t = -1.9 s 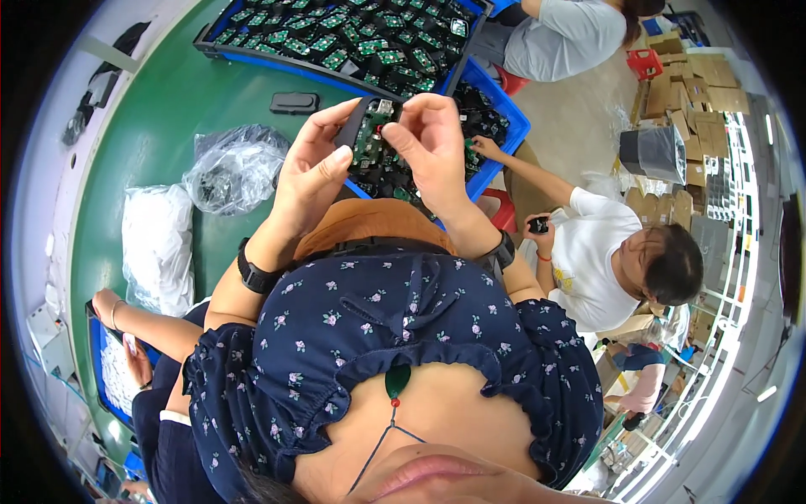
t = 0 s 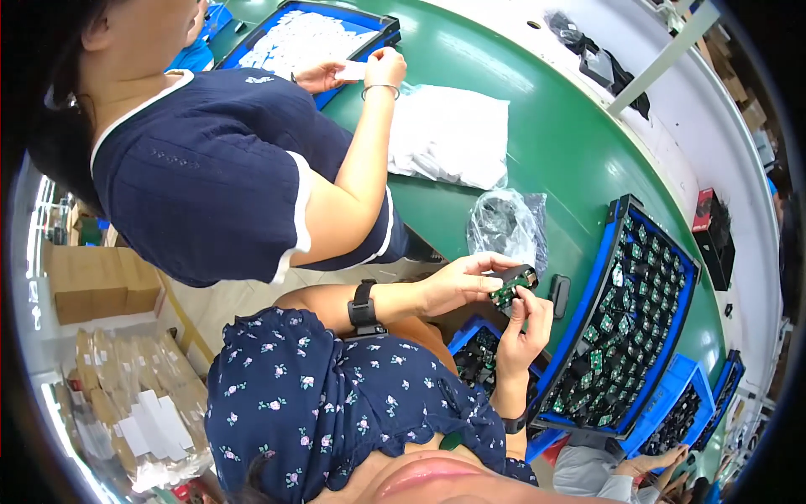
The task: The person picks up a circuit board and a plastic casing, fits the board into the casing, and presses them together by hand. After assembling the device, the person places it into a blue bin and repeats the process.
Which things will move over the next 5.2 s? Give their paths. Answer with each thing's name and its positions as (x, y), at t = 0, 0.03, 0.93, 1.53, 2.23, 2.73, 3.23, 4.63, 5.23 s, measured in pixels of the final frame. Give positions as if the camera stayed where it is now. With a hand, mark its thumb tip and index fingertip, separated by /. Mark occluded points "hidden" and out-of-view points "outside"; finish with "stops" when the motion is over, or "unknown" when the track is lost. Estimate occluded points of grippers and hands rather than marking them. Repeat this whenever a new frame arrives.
black plastic casing with green circuit board: (514, 286) (514, 281) (522, 225) (521, 199) (504, 231) (524, 250) (531, 253) (524, 267) (518, 305)
left hand: (502, 288)/(523, 268) (502, 283)/(522, 262) (517, 248)/(526, 207) (519, 224)/(524, 187) (500, 240)/(509, 211) (517, 247)/(528, 230) (527, 255)/(541, 234) (530, 269)/(535, 263) (523, 309)/(530, 305)
right hand: (521, 298)/(523, 294) (520, 292)/(522, 288) (534, 233)/(539, 226) (536, 204)/(537, 202) (515, 241)/(517, 238) (532, 250)/(535, 251) (539, 259)/(543, 258) (545, 275)/(538, 265) (535, 314)/(529, 297)

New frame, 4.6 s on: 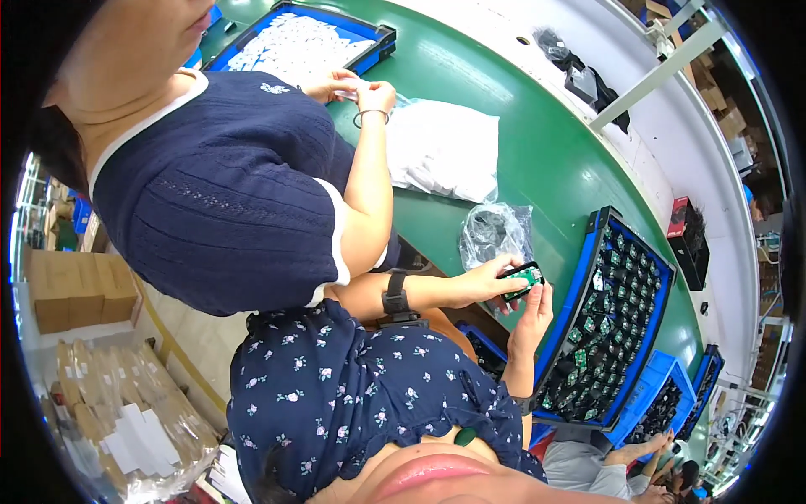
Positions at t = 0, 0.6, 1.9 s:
black plastic casing with green circuit board: (520, 280) (515, 314) (555, 318)
left hand: (527, 281)/(530, 276) (520, 317)/(525, 314) (556, 300)/(556, 292)
right hand: (538, 286)/(531, 277) (530, 322)/(523, 307) (568, 329)/(562, 310)

